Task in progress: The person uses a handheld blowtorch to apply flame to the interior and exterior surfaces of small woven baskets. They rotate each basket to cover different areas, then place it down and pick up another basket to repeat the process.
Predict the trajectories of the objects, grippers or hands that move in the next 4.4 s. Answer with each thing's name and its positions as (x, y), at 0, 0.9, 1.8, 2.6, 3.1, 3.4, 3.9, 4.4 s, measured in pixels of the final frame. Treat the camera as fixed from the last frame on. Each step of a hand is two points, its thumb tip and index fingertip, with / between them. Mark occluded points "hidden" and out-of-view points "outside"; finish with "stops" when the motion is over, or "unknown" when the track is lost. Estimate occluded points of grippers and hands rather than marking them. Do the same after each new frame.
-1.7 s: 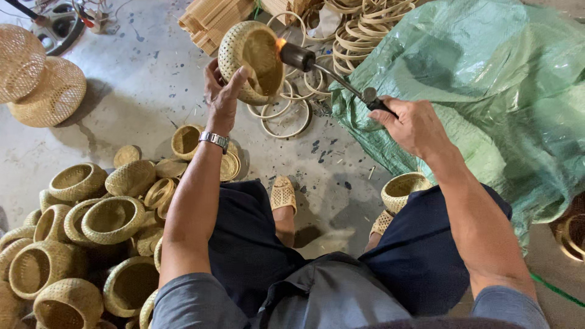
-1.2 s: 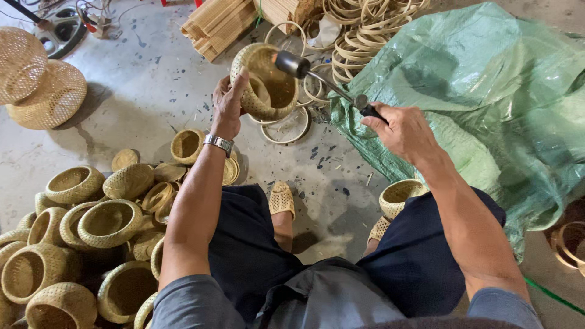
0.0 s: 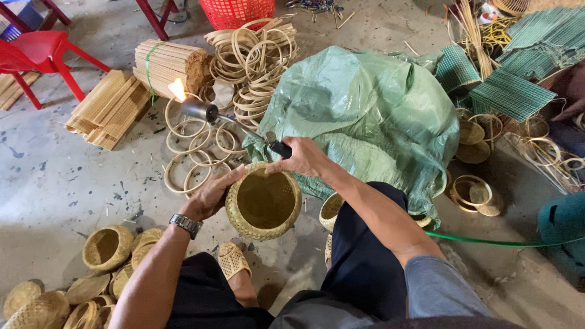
handheld gas blowtorch: (245, 129) (252, 128) (235, 162) (236, 152) (228, 154) (229, 160) (226, 147) (230, 159)
small round woven basket: (263, 201) (258, 180) (153, 166) (125, 162) (149, 176) (151, 173) (147, 162) (127, 148)
left hand: (238, 169)/(251, 177) (279, 210)/(272, 201) (116, 161)/(129, 174) (77, 174)/(94, 159) (117, 166)/(125, 180) (120, 169)/(128, 167) (124, 164)/(130, 156) (92, 168)/(101, 154)
right hand: (269, 172)/(286, 158) (274, 158)/(289, 154) (281, 169)/(287, 175) (280, 163)/(286, 170) (276, 164)/(281, 169) (273, 167)/(276, 170) stops

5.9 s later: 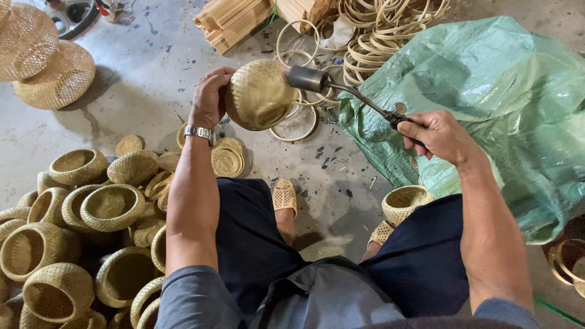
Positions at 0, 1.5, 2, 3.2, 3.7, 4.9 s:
handheld gas blowtorch: (356, 94) (357, 87) (351, 99) (375, 71) (379, 80) (386, 80)
small round woven basket: (261, 94) (263, 91) (269, 86) (348, 115) (391, 143) (303, 52)
left hand: (227, 74)/(237, 72) (230, 70)/(239, 69) (246, 74)/(256, 71) (344, 156)/(347, 150) (373, 140)/(371, 120) (279, 73)/(274, 56)
right hand: (400, 127)/(402, 141) (403, 121)/(402, 129) (395, 134)/(395, 144) (375, 124)/(392, 125) (395, 126)/(406, 124) (411, 127)/(418, 119)

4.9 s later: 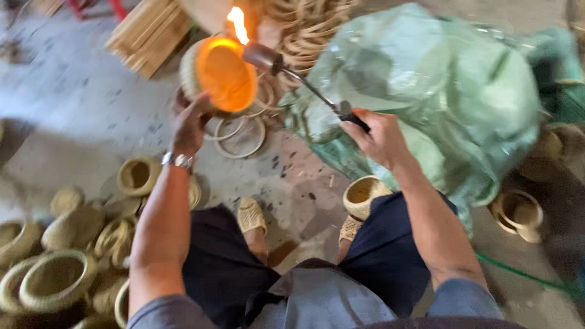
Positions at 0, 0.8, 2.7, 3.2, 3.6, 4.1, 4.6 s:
handheld gas blowtorch: (309, 86) (292, 105) hidden hidden hidden (390, 94) (347, 62)
small round woven basket: (219, 75) (210, 77) (141, 280) outside outside hidden hidden
left hand: (204, 98)/(195, 81) (221, 106)/(183, 71) (147, 288)/(159, 277) outside (116, 248)/(94, 245) (258, 143)/(250, 115) (353, 190)/(349, 191)
right hand: (344, 125)/(349, 115) (326, 132)/(330, 129) unknown

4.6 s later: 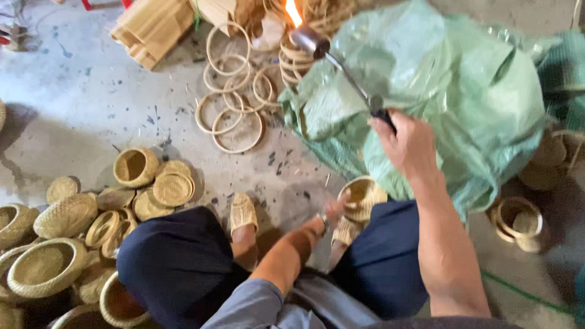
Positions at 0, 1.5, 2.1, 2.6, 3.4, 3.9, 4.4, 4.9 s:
handheld gas blowtorch: (347, 78) (351, 62) (288, 100) (279, 103) (273, 93) (269, 107) (268, 111) (265, 113)
small round woven basket: (362, 198) (193, 88) (152, 71) (153, 75) (192, 87) (186, 90) (179, 84) (181, 84)
left hand: (354, 202)/(351, 201) (163, 93)/(164, 82) (137, 97)/(131, 85) (142, 104)/(116, 85) (165, 105)/(147, 92) (179, 107)/(142, 93) (196, 120)/(124, 79) (188, 123)/(118, 75)
right hand: (371, 120)/(383, 119) (377, 110)/(383, 107) (332, 138)/(332, 128) (321, 139)/(323, 134) (310, 135)/(315, 128) (304, 141)/(310, 129) (307, 141)/(308, 131) (307, 141)/(312, 143)

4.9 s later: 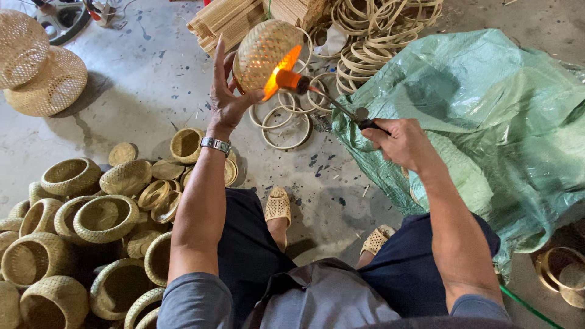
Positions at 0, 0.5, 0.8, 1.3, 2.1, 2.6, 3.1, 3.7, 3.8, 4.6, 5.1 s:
handheld gas blowtorch: (333, 101) (321, 112) (324, 101) (325, 96) (323, 103) (334, 99) (325, 88) (338, 100) (339, 97) (338, 98) (329, 104)
small round woven basket: (269, 60) (276, 74) (277, 75) (276, 75) (263, 71) (260, 64) (271, 75) (237, 63) (236, 64) (250, 93) (251, 97)
left hand: (264, 95)/(219, 42) (240, 84)/(234, 53) (233, 80)/(245, 64) (244, 79)/(242, 69) (265, 87)/(220, 59) (258, 93)/(215, 52) (233, 81)/(245, 70) (210, 76)/(214, 74) (210, 77)/(214, 73) (230, 85)/(213, 74) (252, 93)/(220, 65)
right hand: (366, 135)/(368, 139) (365, 135)/(365, 146) (364, 133)/(358, 132) (353, 135)/(359, 125) (353, 135)/(359, 122) (364, 134)/(364, 128) (360, 132)/(359, 135) (374, 135)/(370, 133) (374, 134)/(371, 134) (370, 132)/(369, 135) (368, 135)/(365, 132)

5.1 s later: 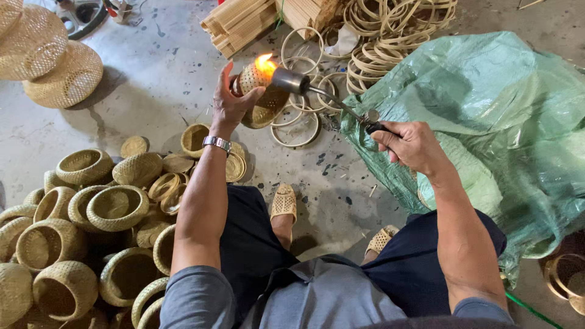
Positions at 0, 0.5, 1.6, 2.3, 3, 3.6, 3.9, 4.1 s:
handheld gas blowtorch: (338, 103) (360, 89) (385, 67) (358, 102) (362, 101) (365, 84) (403, 62) (421, 64)
small round woven basket: (261, 95) (268, 88) (360, 140) (272, 69) (259, 79) (282, 72) (334, 98) (361, 112)
left hand: (262, 92)/(232, 63) (249, 85)/(234, 70) (331, 124)/(334, 111) (278, 94)/(252, 55) (239, 94)/(220, 55) (261, 88)/(256, 65) (307, 113)/(307, 92) (327, 126)/(327, 104)
right hand: (377, 135)/(374, 132) (385, 128)/(385, 129) (387, 129)/(402, 128) (394, 139)/(396, 130) (395, 137)/(394, 132) (390, 128)/(389, 130) (393, 116)/(391, 127) (395, 117)/(400, 127)

